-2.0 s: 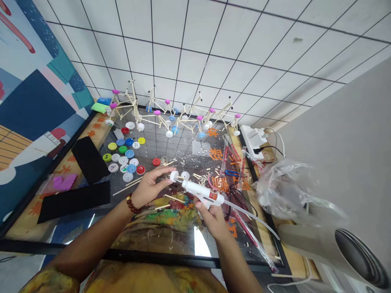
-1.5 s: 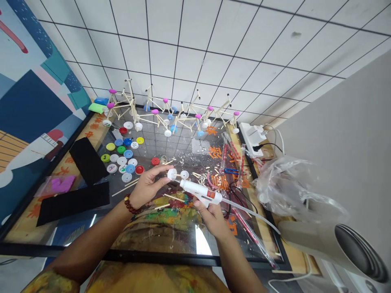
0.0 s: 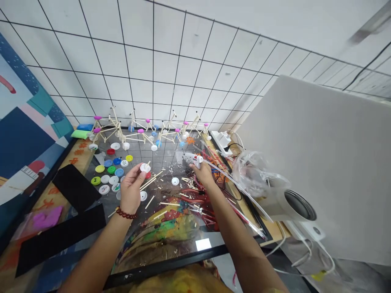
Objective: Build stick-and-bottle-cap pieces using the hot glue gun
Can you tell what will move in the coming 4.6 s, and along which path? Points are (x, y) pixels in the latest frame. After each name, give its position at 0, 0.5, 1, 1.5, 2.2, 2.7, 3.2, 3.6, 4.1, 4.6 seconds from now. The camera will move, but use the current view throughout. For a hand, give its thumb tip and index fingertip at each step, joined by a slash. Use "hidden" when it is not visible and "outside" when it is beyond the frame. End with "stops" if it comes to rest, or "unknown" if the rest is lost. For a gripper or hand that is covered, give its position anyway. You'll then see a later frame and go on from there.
white bottle cap with stick through it: (145, 168) (144, 168) (159, 179) (167, 186) (171, 189) (170, 187) (169, 186) (171, 186) stops
white bottle cap with hole: (175, 181) (175, 181) (174, 184) (178, 187) (178, 189) stops
left hand: (145, 171)/(143, 165) (145, 172)/(143, 166) (160, 183)/(158, 174) (166, 191)/(165, 181) (169, 192)/(170, 183) (169, 189)/(169, 182) (168, 187)/(168, 180) (171, 190)/(170, 182) (172, 191)/(171, 184) (170, 187)/(171, 187)
right hand: (191, 165)/(192, 162) (178, 187)/(183, 178) (173, 188)/(172, 180) (173, 195)/(178, 180) (172, 198)/(175, 186) (171, 200)/(176, 186) (173, 195)/(176, 185) (173, 196)/(175, 185) (174, 199)/(175, 188) (175, 196)/(173, 184)

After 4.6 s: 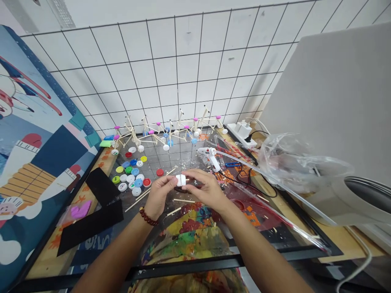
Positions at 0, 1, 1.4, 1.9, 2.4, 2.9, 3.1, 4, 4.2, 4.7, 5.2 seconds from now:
left hand: (177, 178)/(180, 180) (180, 183)/(181, 172) (179, 181)/(179, 171) (179, 182)/(179, 174) (176, 177)/(181, 178) (181, 186)/(177, 176) (180, 184)/(177, 175) (181, 184)/(178, 176) (180, 183)/(178, 176) (176, 178)/(174, 176) (173, 176)/(175, 175)
right hand: (183, 186)/(180, 174) (184, 182)/(179, 173) (182, 187)/(182, 166) (184, 184)/(181, 175) (184, 187)/(181, 175) (184, 185)/(182, 176) (184, 187)/(182, 172) (185, 185)/(183, 178) (185, 185)/(182, 178) (182, 187)/(180, 172) (184, 182)/(180, 173)

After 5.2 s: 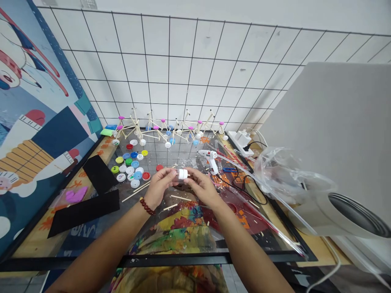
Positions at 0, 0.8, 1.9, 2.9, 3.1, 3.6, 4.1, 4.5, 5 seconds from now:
white bottle cap with stick through it: (181, 173) (179, 174) (180, 195) (186, 165) (181, 165) (172, 169) (168, 167) (177, 170) (186, 170)
white bottle cap with hole: (185, 173) (183, 175) (183, 196) (188, 168) (183, 167) (174, 172) (168, 169) (178, 173) (188, 172)
left hand: (177, 172)/(177, 171) (177, 173)/(179, 168) (170, 171)/(170, 172) (163, 165)/(161, 173) (170, 171)/(169, 169) (164, 163)/(166, 163) (165, 166)/(161, 161) (170, 167)/(168, 164) (173, 170)/(171, 170)
right hand: (185, 179)/(182, 170) (185, 179)/(182, 174) (182, 205)/(188, 194) (187, 171)/(190, 166) (183, 172)/(186, 167) (173, 175)/(176, 170) (181, 177)/(181, 171) (175, 180)/(178, 170) (192, 175)/(186, 171)

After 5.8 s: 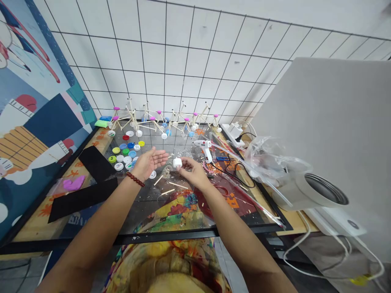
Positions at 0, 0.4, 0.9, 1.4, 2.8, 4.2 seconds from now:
white bottle cap with stick through it: (177, 162) (172, 164) (172, 164) (172, 164) (162, 152) (159, 150)
white bottle cap with hole: (177, 165) (175, 164) (175, 164) (175, 164) (162, 155) (159, 153)
red-handled pliers: (194, 182) (185, 175) (183, 175) (196, 169) hidden (210, 180)
left hand: (161, 147)/(165, 153) (165, 155)/(159, 151) (161, 155)/(159, 150) (169, 164)/(171, 154) (164, 155)/(157, 149) (162, 153)/(155, 148)
right hand: (176, 168)/(177, 161) (178, 182)/(181, 167) (184, 177)/(187, 175) (194, 169)/(197, 169) (176, 168)/(178, 169) (168, 166)/(168, 167)

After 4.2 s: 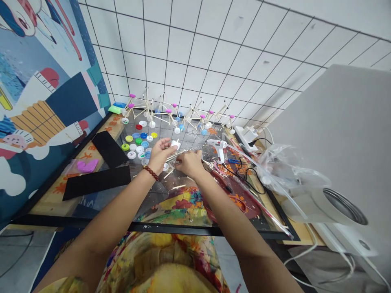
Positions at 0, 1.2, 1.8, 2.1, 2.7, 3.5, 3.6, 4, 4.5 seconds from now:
white bottle cap with stick through it: (175, 144) (181, 149) (193, 153) (194, 154) (193, 157) (190, 153) (189, 152) (195, 156) (194, 157)
white bottle cap with hole: (175, 146) (180, 151) (192, 157) (192, 158) (191, 160) (188, 156) (187, 156) (193, 159) (192, 160)
left hand: (178, 147)/(171, 141) (182, 150)/(178, 145) (191, 156)/(190, 150) (194, 162)/(194, 151) (188, 155)/(188, 155) (187, 152)/(190, 154) (185, 152)/(189, 153) (189, 151)/(190, 153) (181, 148)/(175, 150)
right hand: (180, 161)/(179, 162) (190, 165)/(187, 165) (192, 161)/(191, 154) (193, 161)/(191, 153) (192, 164)/(194, 158) (204, 156)/(200, 157) (203, 156)/(201, 158) (193, 163)/(195, 156) (192, 163)/(196, 158)

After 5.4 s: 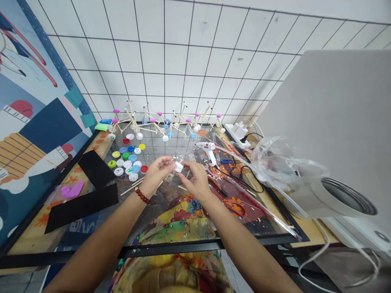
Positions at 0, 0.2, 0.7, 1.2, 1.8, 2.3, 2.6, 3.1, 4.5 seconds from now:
white bottle cap with stick through it: (178, 166) (174, 163) (176, 164) (177, 167) (178, 164) (176, 163) (164, 156) (123, 185) (168, 186)
white bottle cap with hole: (178, 168) (174, 166) (176, 167) (177, 170) (177, 167) (176, 166) (164, 159) (123, 188) (168, 188)
left hand: (176, 164)/(172, 162) (175, 164)/(175, 164) (177, 168)/(177, 162) (178, 169)/(177, 166) (175, 165)/(180, 166) (174, 162)/(176, 160) (161, 156)/(165, 151) (122, 190)/(122, 180) (160, 191)/(161, 186)
right hand: (177, 173)/(179, 167) (181, 170)/(180, 164) (183, 168)/(180, 162) (184, 169)/(181, 167) (179, 174)/(180, 163) (188, 165)/(185, 167) (193, 186)/(192, 186) (155, 196)/(155, 195) (187, 181)/(181, 177)

